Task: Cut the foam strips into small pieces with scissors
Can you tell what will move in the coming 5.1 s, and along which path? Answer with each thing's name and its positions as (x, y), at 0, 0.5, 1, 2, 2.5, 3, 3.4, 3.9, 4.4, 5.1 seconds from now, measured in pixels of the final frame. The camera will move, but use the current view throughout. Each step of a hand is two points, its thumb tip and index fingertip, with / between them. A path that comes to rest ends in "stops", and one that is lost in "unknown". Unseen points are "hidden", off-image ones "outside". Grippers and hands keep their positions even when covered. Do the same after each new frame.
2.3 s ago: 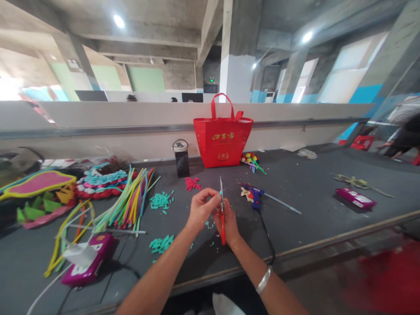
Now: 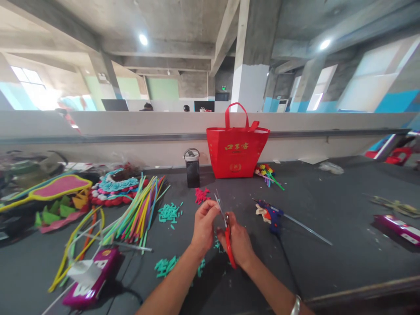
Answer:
red-handled scissors: (226, 225) (227, 226) (227, 228) (243, 224) (247, 221) (241, 222) (228, 228) stops
short teal strip piece: (219, 204) (220, 204) (222, 207) (230, 219) (234, 220) (224, 208) (219, 205) (222, 208) stops
left hand: (219, 207)/(218, 211) (220, 210)/(219, 212) (221, 211)/(220, 213) (229, 223)/(228, 226) (229, 219)/(229, 220) (223, 213)/(223, 217) (219, 208)/(219, 213) (222, 210)/(221, 213) stops
right hand: (222, 229)/(222, 220) (222, 229)/(224, 222) (226, 229)/(225, 225) (235, 221)/(231, 219) (240, 219)/(236, 218) (233, 224)/(232, 218) (226, 231)/(227, 220) (226, 230)/(228, 222) (227, 229)/(228, 222) (227, 231)/(227, 225)

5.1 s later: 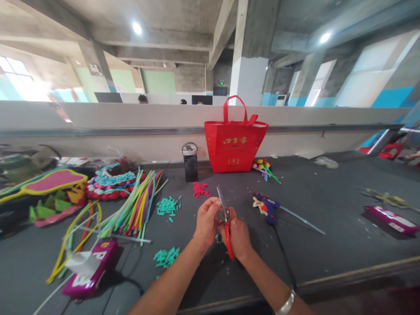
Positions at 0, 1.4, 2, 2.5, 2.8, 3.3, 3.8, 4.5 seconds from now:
red-handled scissors: (226, 219) (233, 217) (234, 217) (232, 216) (234, 219) (235, 219) (234, 220) (220, 222)
short teal strip piece: hidden hidden hidden hidden (215, 214) (222, 217) (223, 216) (211, 202)
left hand: (221, 203)/(221, 206) (174, 203)/(173, 205) (184, 231)/(189, 232) (193, 256)/(193, 258) (215, 218)/(214, 219) (221, 221)/(221, 221) (222, 222)/(222, 222) (212, 207)/(211, 211)

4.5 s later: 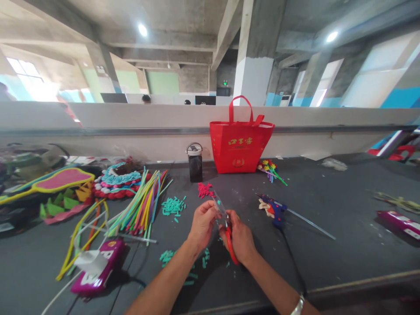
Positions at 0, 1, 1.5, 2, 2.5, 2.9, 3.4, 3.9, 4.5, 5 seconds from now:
red-handled scissors: (226, 223) (227, 225) (231, 222) (242, 219) (245, 217) (240, 218) (227, 225) stops
short teal strip piece: (219, 203) (220, 207) (219, 203) (229, 216) (232, 216) (227, 210) (217, 200) (221, 202) stops
left hand: (219, 209)/(218, 212) (222, 208)/(221, 212) (220, 207)/(220, 211) (228, 219)/(227, 221) (228, 219)/(229, 216) (226, 214)/(226, 215) (218, 204)/(217, 210) (219, 207)/(219, 210) (221, 208)/(221, 210) (223, 210)/(222, 211)
right hand: (224, 226)/(224, 216) (224, 226)/(225, 218) (226, 223)/(225, 221) (234, 217)/(229, 215) (238, 214)/(233, 213) (232, 219)/(230, 215) (222, 227)/(225, 216) stops

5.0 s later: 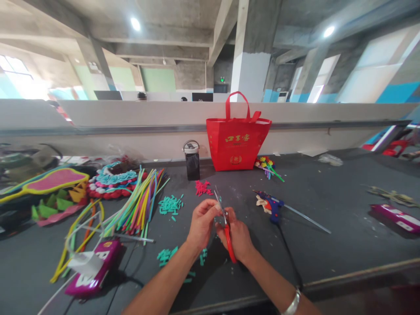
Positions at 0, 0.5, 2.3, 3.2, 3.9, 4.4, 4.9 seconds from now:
red-handled scissors: (226, 221) (226, 222) (243, 213) (225, 219) (225, 221) (228, 217) (221, 221)
short teal strip piece: (220, 201) (221, 202) (230, 213) (218, 200) (218, 202) (213, 199) (215, 201)
left hand: (220, 207)/(219, 209) (220, 207)/(220, 208) (228, 217)/(230, 215) (218, 206)/(217, 208) (219, 206)/(219, 209) (214, 204)/(214, 208) (214, 204)/(213, 207)
right hand: (219, 223)/(222, 215) (222, 223)/(222, 218) (236, 212)/(231, 210) (221, 222)/(224, 211) (222, 221)/(225, 215) (221, 219)/(224, 213) (218, 225)/(221, 216)

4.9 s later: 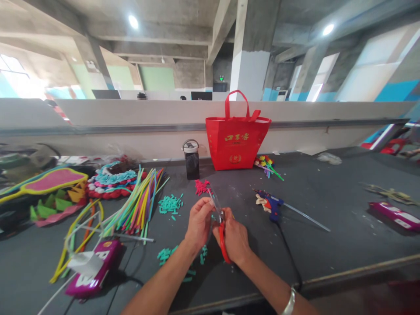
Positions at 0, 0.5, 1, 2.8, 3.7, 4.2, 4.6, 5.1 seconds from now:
red-handled scissors: (221, 220) (222, 221) (223, 221) hidden (223, 220) (223, 219) (233, 216) (236, 215)
short teal strip piece: (215, 200) (216, 202) (217, 203) (228, 212) (215, 199) (217, 202) (204, 191) hidden
left hand: (214, 203)/(213, 206) (215, 204)/(215, 207) (216, 205)/(216, 208) (227, 214)/(227, 214) (216, 204)/(216, 207) (216, 204)/(218, 208) (205, 196)/(205, 200) (179, 193)/(176, 197)

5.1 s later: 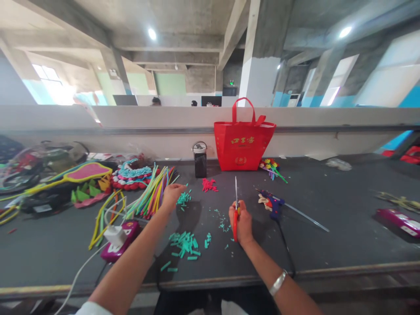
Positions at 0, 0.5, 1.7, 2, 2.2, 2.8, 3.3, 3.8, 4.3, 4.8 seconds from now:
red-handled scissors: (237, 208) (236, 208) (235, 211) (234, 210) (239, 209) (232, 209) (224, 213) stops
short teal strip piece: hidden hidden (220, 203) (224, 205) (227, 207) (218, 195) stops
left hand: (188, 186)/(185, 190) (188, 202)/(187, 202) (220, 207)/(218, 205) (224, 207)/(222, 203) (219, 204)/(222, 200) (219, 199)/(219, 200) stops
right hand: (233, 207)/(232, 208) (233, 207)/(232, 207) (227, 209)/(227, 206) (229, 207)/(227, 206) (231, 206)/(228, 206) (227, 210)/(228, 203) (222, 215)/(223, 207) stops

